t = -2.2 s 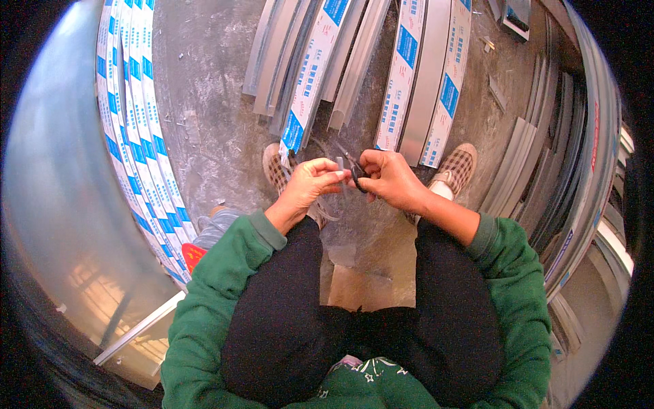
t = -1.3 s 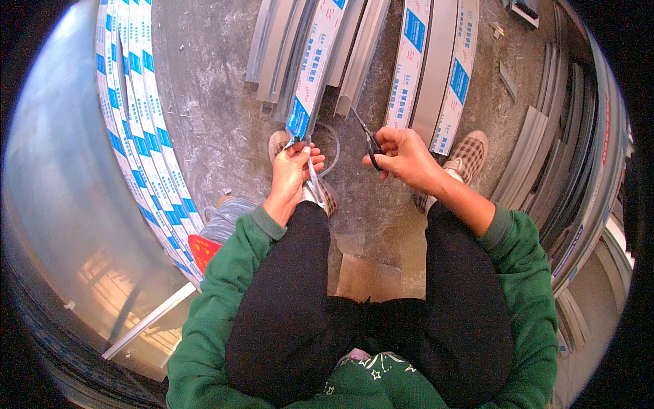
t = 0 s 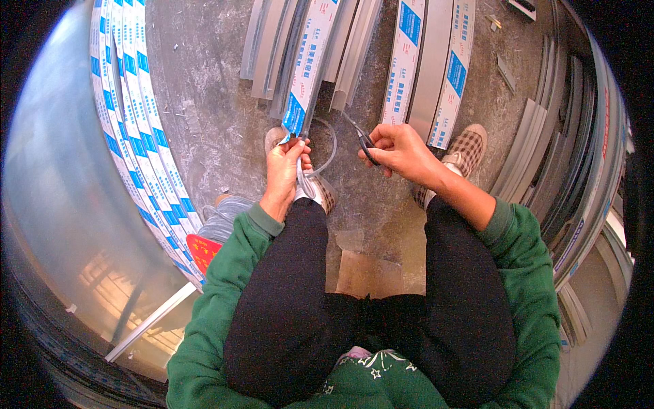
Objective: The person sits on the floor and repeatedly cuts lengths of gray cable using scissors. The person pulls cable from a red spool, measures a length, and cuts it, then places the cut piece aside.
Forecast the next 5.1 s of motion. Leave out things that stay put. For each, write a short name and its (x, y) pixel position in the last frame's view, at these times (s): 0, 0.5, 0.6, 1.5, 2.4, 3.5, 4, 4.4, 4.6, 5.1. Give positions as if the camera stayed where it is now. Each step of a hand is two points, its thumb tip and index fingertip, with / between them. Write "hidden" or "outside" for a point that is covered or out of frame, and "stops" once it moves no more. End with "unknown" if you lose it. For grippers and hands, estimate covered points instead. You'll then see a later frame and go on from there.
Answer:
black-handled scissors: (363, 138) (354, 137) (354, 137) (355, 138) (353, 139) (356, 138) (356, 139) (356, 140) (351, 139) (330, 146)
right hand: (364, 153)/(367, 153) (359, 150)/(363, 154) (360, 150)/(363, 154) (359, 149)/(368, 152) (358, 150)/(366, 156) (360, 148)/(364, 155) (360, 149)/(363, 154) (360, 149)/(363, 154) (355, 147)/(361, 157) (325, 141)/(336, 163)

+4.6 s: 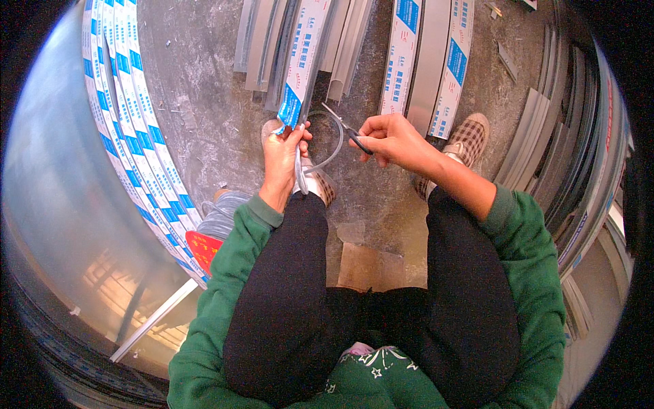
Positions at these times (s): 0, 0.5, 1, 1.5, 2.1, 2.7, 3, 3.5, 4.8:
black-handled scissors: (349, 130) (328, 138) (332, 111) (332, 116) (333, 88) (364, 5) (338, 109) (357, 72) (340, 97)
gray cable strip: (301, 171) (303, 171) (303, 171) (316, 172) (322, 162) (284, 181) (301, 186) stops
aluminum profile with blue-white film: (305, 49) (300, 51) (297, 52) (297, 54) (294, 55) (267, 43) stops
left hand: (302, 125)/(305, 126) (304, 125)/(308, 128) (303, 127)/(305, 128) (300, 136)/(303, 140) (304, 140)/(300, 136) (260, 213)/(254, 211) (242, 245)/(234, 232) (228, 270)/(224, 266) (286, 140)/(262, 117)
right hand: (353, 139)/(360, 148) (322, 133)/(335, 155) (329, 104)/(337, 129) (329, 103)/(335, 136) (330, 83)/(335, 107) outside/(367, 19) (339, 94)/(348, 127) (362, 61)/(361, 83) (344, 85)/(346, 116)

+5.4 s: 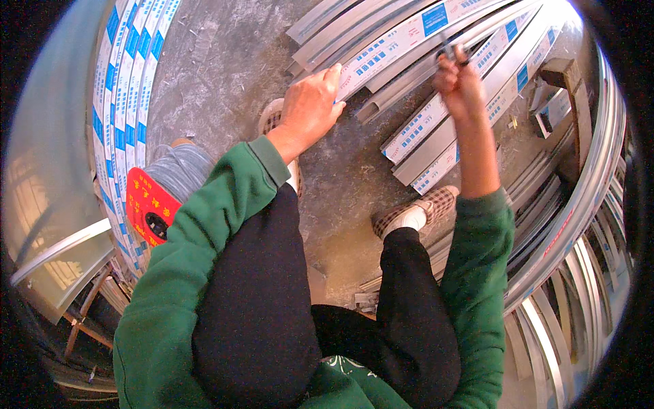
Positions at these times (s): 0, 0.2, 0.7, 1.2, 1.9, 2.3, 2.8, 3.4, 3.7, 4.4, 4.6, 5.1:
black-handled scissors: (452, 53) (471, 35) (377, 114) (378, 112) (377, 112) (376, 109) (420, 140) (421, 143) (426, 146) (415, 143) (417, 143) (409, 149)
gray cable strip: (262, 173) (262, 173) (262, 173) (262, 173) (262, 173) (262, 173) (262, 173) (262, 173) (273, 189) (135, 166) (112, 218) (191, 120)
aluminum profile with blue-white film: (414, 33) (415, 31) (417, 31) (418, 31) (453, 12) (451, 10) (415, 25) stops
left hand: (343, 103)/(338, 68) (343, 103)/(338, 68) (343, 104)/(337, 67) (342, 100)/(337, 66) (338, 105)/(338, 68) (342, 103)/(341, 65) (238, 143)/(241, 136) (246, 228)/(241, 207) (256, 220)/(255, 206) (48, 212)/(56, 200) (44, 167)/(44, 135) (147, 185)/(149, 172)
right hand: (458, 49)/(446, 59) (476, 29)/(470, 40) (390, 105)/(370, 130) (388, 99)/(372, 123) (384, 103)/(367, 128) (385, 101)/(370, 124) (430, 137)/(410, 149) (428, 141)/(409, 151) (431, 144)/(411, 154) (421, 141)/(402, 152) (426, 141)/(406, 152) (406, 154)/(396, 163)

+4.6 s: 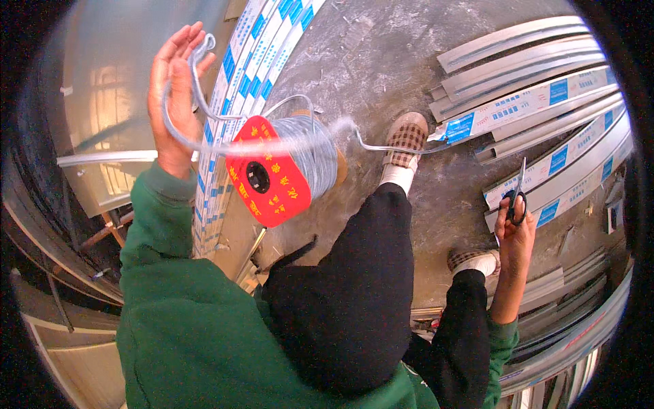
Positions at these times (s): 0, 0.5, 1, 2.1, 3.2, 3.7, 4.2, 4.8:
black-handled scissors: (516, 197) (509, 200) (513, 202) (507, 202) (527, 156) (531, 148) (561, 136) (613, 126)
gray cable strip: (235, 147) (331, 97) (330, 104) (334, 112) (438, 45) stops
aluminum profile with blue-white film: (542, 97) (542, 97) (542, 97) (542, 97) (560, 97) (564, 99) (576, 94) (594, 114)
left hand: (185, 66)/(189, 40) (267, 137)/(273, 126) (336, 190)/(332, 186) (250, 229)/(247, 232) (493, 131)/(497, 98) (493, 132)/(495, 107) (508, 129)/(511, 98) (515, 158)/(518, 125)
right hand: (523, 198)/(505, 201) (505, 203)/(494, 208) (512, 204)/(499, 208) (505, 205)/(492, 209) (525, 156)/(516, 147) (541, 144)/(521, 142) (567, 131)/(551, 130) unknown

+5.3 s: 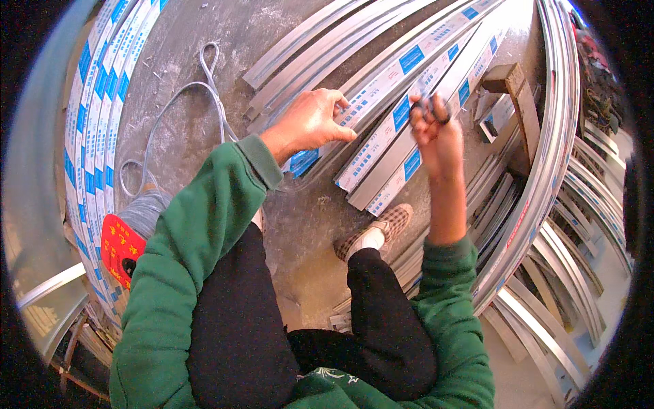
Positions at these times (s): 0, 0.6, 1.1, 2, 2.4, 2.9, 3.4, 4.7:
black-handled scissors: (427, 108) (398, 138) (405, 134) (413, 120) (469, 52) (404, 124) (398, 113) (420, 104)
gray cable strip: (194, 92) (194, 92) (194, 92) (194, 92) (194, 92) (194, 92) (264, 205) (241, 177)
aluminum profile with blue-white film: (404, 67) (409, 68) (412, 72) (414, 73) (411, 78) (408, 79) (394, 88) (388, 93)
left hand: (352, 137)/(343, 107) (356, 142)/(345, 113) (357, 146)/(345, 115) (358, 144)/(347, 114) (360, 144)/(348, 113) (360, 143)/(349, 114) (242, 218)/(236, 209) (274, 187)/(286, 163)
right hand: (441, 94)/(416, 96) (414, 127)/(388, 131) (418, 122)/(396, 127) (423, 106)/(404, 111) (473, 46)/(464, 48) (404, 106)/(402, 110) (383, 101)/(395, 102) (405, 92)/(411, 90)

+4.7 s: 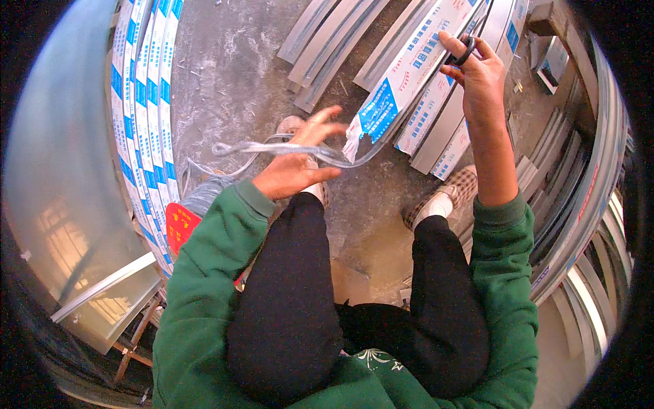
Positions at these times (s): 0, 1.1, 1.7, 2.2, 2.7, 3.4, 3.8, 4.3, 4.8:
black-handled scissors: (464, 50) (471, 51) (467, 52) (463, 48) (491, 71) (474, 67) (462, 63) (440, 146) (446, 126)
gray cable strip: (281, 149) (291, 129) (213, 169) stops
aluminum profile with blue-white film: (427, 43) (430, 43) (426, 45) (423, 48) (447, 69) (439, 71) (427, 60) (439, 39) (446, 34)
left hand: (327, 157)/(336, 131) (360, 195)/(367, 155) (127, 199)/(114, 191) (352, 118)/(347, 85) (420, 123)/(434, 128) (412, 124)/(424, 95) (424, 117)/(402, 87) (410, 126)/(398, 102) (410, 130)/(394, 100)
right hand: (443, 38)/(451, 37) (449, 40)/(455, 39) (446, 37)/(452, 37) (440, 38)/(449, 35) (482, 41)/(453, 29) (460, 38)/(449, 40) (444, 45)/(444, 48) (443, 144)/(434, 132) (459, 118)/(431, 122)

